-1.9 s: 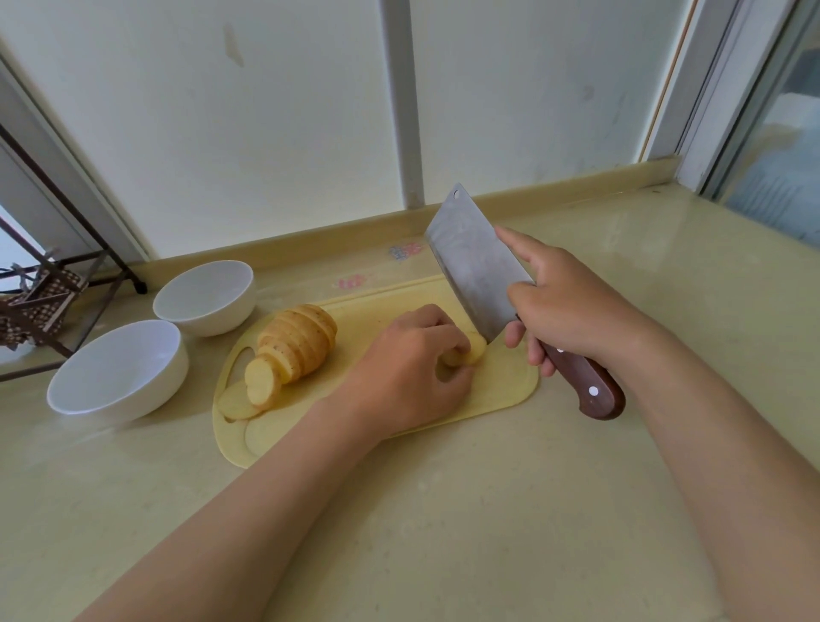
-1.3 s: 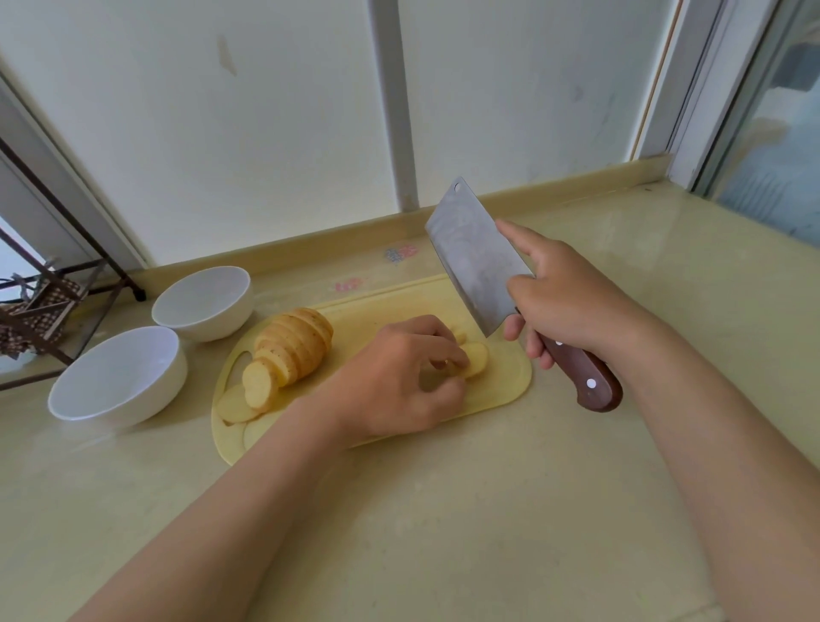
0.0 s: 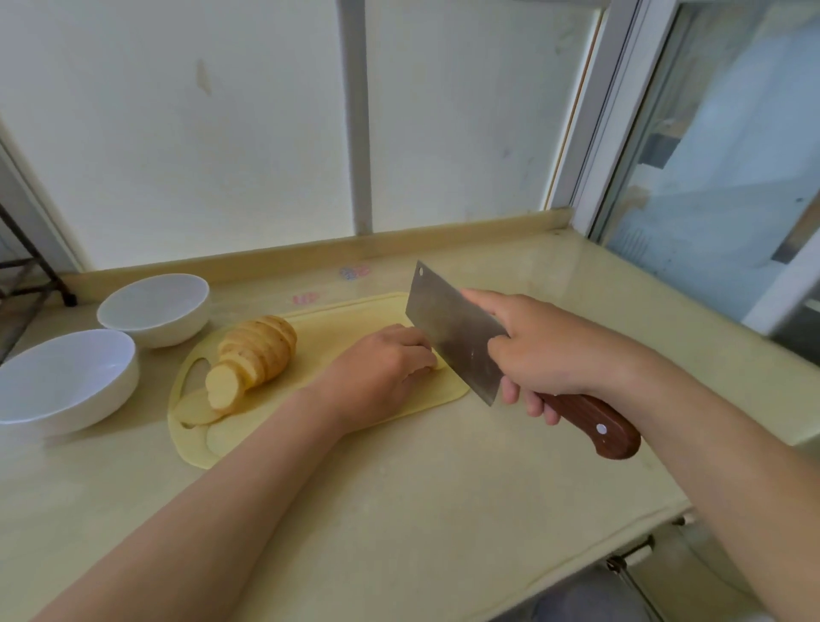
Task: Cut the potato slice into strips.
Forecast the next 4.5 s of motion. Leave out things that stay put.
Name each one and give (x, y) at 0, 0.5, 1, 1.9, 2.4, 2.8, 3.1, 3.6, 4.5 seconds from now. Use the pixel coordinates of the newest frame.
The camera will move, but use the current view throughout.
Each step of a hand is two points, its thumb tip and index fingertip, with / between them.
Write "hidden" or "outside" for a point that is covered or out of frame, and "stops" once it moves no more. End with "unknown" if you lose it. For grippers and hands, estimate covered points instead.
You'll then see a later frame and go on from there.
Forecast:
cleaver with wooden handle: (468, 340) (474, 356) (470, 364) (477, 317) (476, 334) (476, 339) (480, 333) (472, 352) (481, 373)
potato slice: (436, 362) (436, 365) (433, 367) (421, 356) (421, 353) (428, 363) (437, 363) stops
left hand: (421, 367)/(432, 370) (415, 365)/(430, 373) (409, 371)/(432, 375) (403, 369)/(416, 369) (424, 366)/(410, 357) (418, 378)/(424, 372) (429, 374)/(432, 374) (428, 366)/(429, 373) (430, 361)/(433, 369)
right hand: (503, 340)/(455, 277) (510, 354)/(453, 298) (501, 370)/(456, 305) (511, 326)/(480, 275) (510, 346)/(481, 282) (510, 352)/(477, 284) (516, 341)/(479, 271) (506, 352)/(461, 286) (514, 375)/(457, 307)

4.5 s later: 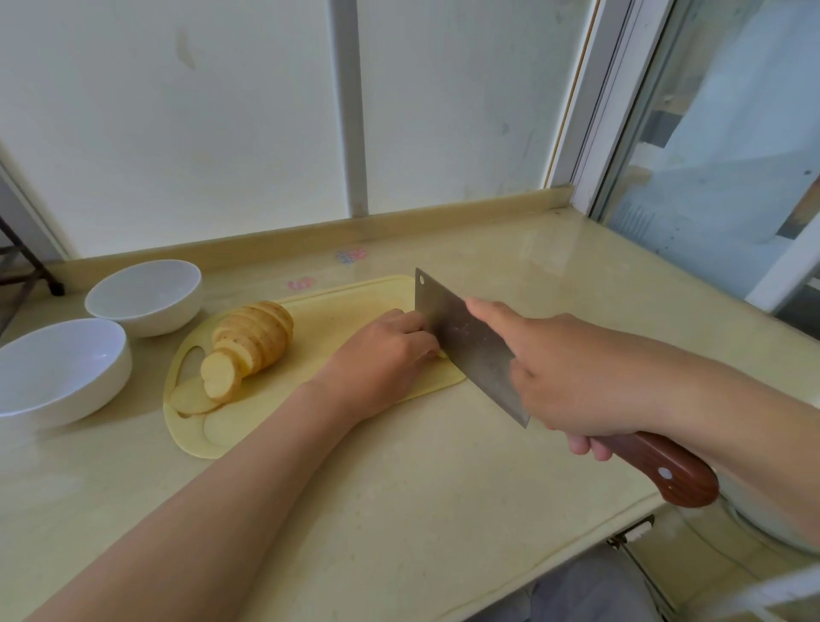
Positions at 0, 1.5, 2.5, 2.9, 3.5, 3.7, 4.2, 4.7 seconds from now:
cleaver with wooden handle: (484, 355) (504, 338) (473, 337) (453, 322) (469, 316) (465, 311) (455, 307) (501, 279)
potato slice: (439, 353) (419, 336) (401, 333) (402, 341) stops
left hand: (431, 345)/(434, 353) (402, 333)/(399, 301) (381, 326)/(389, 308) (377, 309)/(398, 293) (364, 310)/(385, 293) (369, 290)/(399, 296) (358, 276)/(408, 295) (368, 306)/(379, 288)
right hand: (518, 356)/(458, 288) (543, 347)/(508, 279) (509, 352)/(478, 284) (493, 345)/(477, 282) (505, 336)/(489, 283) (499, 335)/(471, 291) (485, 328)/(470, 284) (532, 303)/(516, 255)

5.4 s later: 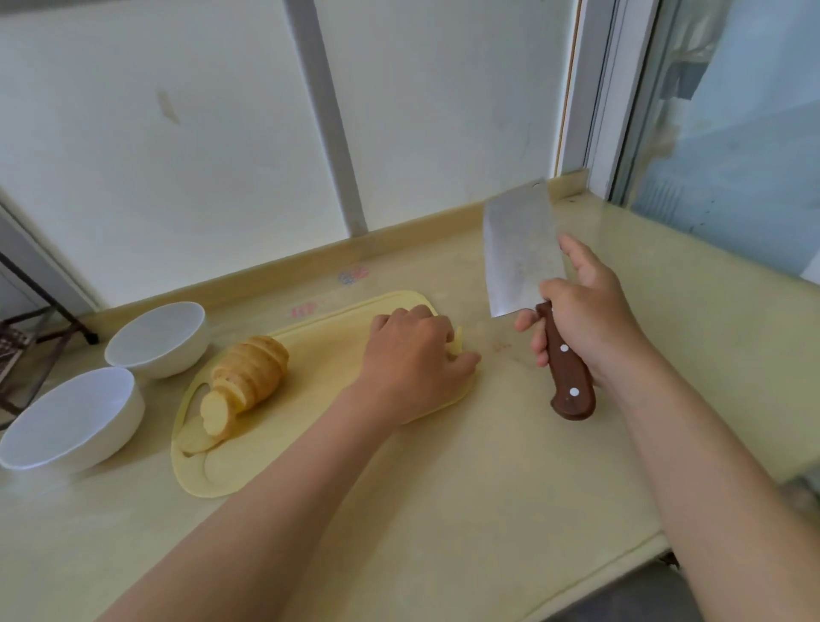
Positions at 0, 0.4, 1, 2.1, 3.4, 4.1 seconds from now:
cleaver with wooden handle: (524, 259) (507, 269) (427, 292) (426, 282) (435, 317) (436, 318)
potato slice: (403, 354) (421, 344) (379, 369) (386, 364) (396, 357) (398, 368)
left hand: (474, 345)/(451, 336) (427, 335)/(419, 337) (382, 381)/(366, 383) (384, 364)/(371, 367) (399, 371)/(385, 336) (413, 378)/(407, 371)
right hand: (549, 293)/(547, 224) (536, 306)/(524, 233) (466, 305)/(428, 250) (466, 302)/(429, 247) (476, 320)/(431, 266) (474, 322)/(423, 258)

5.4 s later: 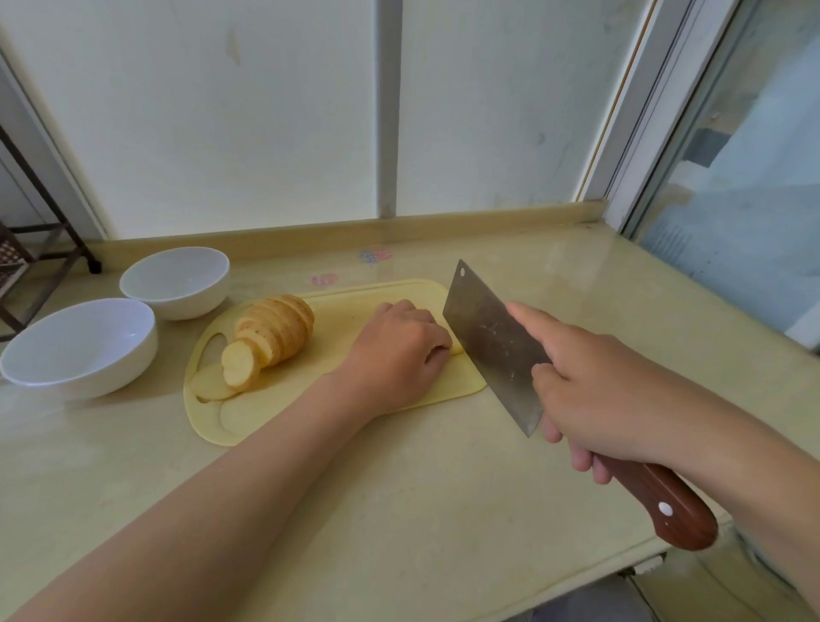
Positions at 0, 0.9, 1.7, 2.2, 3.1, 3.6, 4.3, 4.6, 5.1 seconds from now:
cleaver with wooden handle: (506, 357) (460, 310) (488, 309) (492, 303) (500, 302) (473, 275) (436, 276) (420, 267) (451, 265)
potato slice: (454, 346) (451, 347) (436, 339) (445, 327) (449, 330) (450, 331) (438, 324) stops
left hand: (443, 343)/(441, 355) (441, 347)/(443, 354) (415, 341)/(422, 336) (428, 322)/(432, 326) (432, 324)/(435, 324) (436, 319)/(440, 320) (419, 310)/(425, 309) stops
right hand: (534, 361)/(497, 288) (493, 327)/(457, 258) (529, 319)/(490, 245) (530, 312)/(491, 244) (537, 313)/(505, 243) (509, 290)/(477, 221) (471, 290)/(435, 231) (452, 284)/(421, 225) (481, 283)/(459, 221)

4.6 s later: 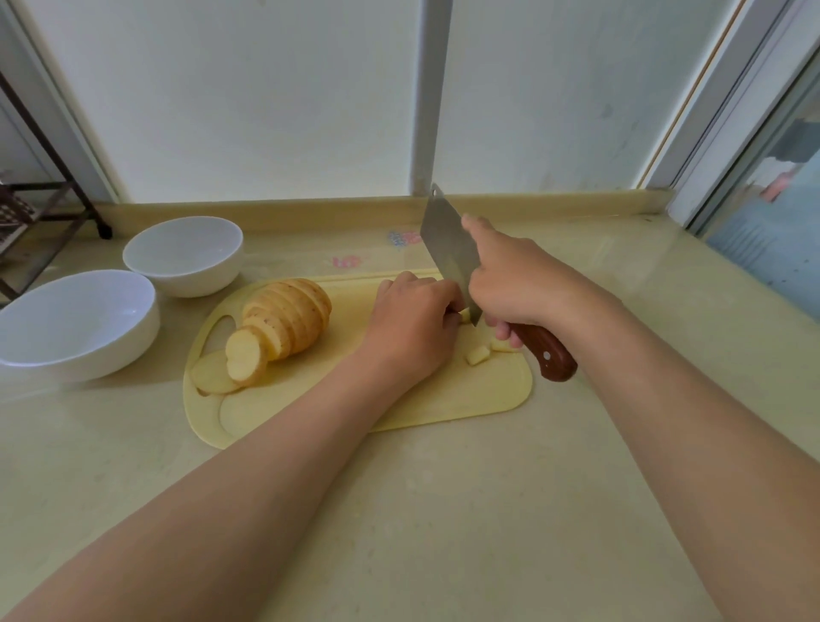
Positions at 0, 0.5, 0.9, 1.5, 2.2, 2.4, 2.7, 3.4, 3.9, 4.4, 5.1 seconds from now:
cleaver with wooden handle: (456, 257) (493, 256) (493, 263) (500, 263) (496, 260) (494, 262) (488, 266) (487, 256) (548, 223) (543, 217) (541, 216)
potato slice: (469, 326) (471, 323) (473, 325) (477, 329) (477, 333) (476, 333) (475, 333) (478, 337) (487, 337) (475, 320) (461, 298)
left hand: (448, 310)/(457, 308) (447, 311)/(457, 308) (458, 310)/(465, 312) (458, 311)/(466, 317) (457, 312)/(466, 318) (457, 312)/(466, 318) (460, 313)/(464, 319) (462, 320)/(467, 322) (519, 368)/(481, 309) (500, 316)/(486, 312) (462, 272)/(456, 271)
right hand: (493, 280)/(461, 207) (527, 281)/(506, 205) (530, 285)/(504, 210) (537, 289)/(512, 214) (533, 283)/(509, 207) (530, 286)/(507, 210) (521, 292)/(497, 216) (525, 284)/(504, 206) (580, 254)/(573, 175) (575, 252)/(567, 168) (572, 252)/(565, 167)

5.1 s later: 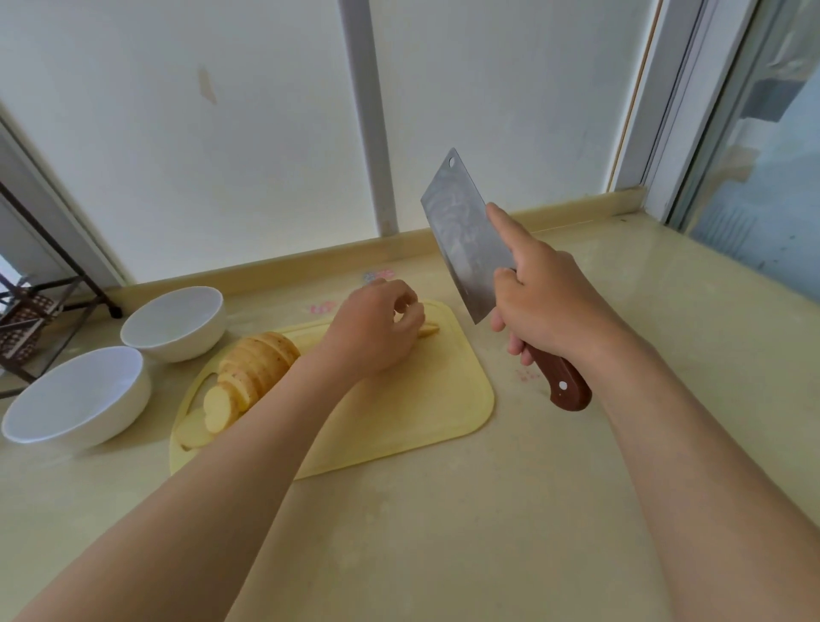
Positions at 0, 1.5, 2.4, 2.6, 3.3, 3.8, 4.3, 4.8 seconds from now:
cleaver with wooden handle: (473, 244) (447, 266) (499, 343) (511, 382) (464, 377) (493, 346) (507, 369) (513, 378)
potato slice: (424, 328) (382, 363) (443, 372) (446, 372) (442, 373) (440, 364) (416, 354) (421, 354)
left hand: (419, 304)/(418, 303) (368, 373)/(370, 369) (436, 375)/(439, 372) (437, 373)/(438, 370) (438, 370)/(439, 371) (429, 369)/(429, 371) (384, 348)/(389, 339) (390, 365)/(392, 355)
right hand: (507, 272)/(487, 196) (486, 290)/(459, 215) (541, 349)/(493, 264) (556, 371)/(495, 288) (496, 390)/(447, 314) (546, 352)/(489, 267) (559, 372)/(500, 290) (566, 377)/(505, 296)

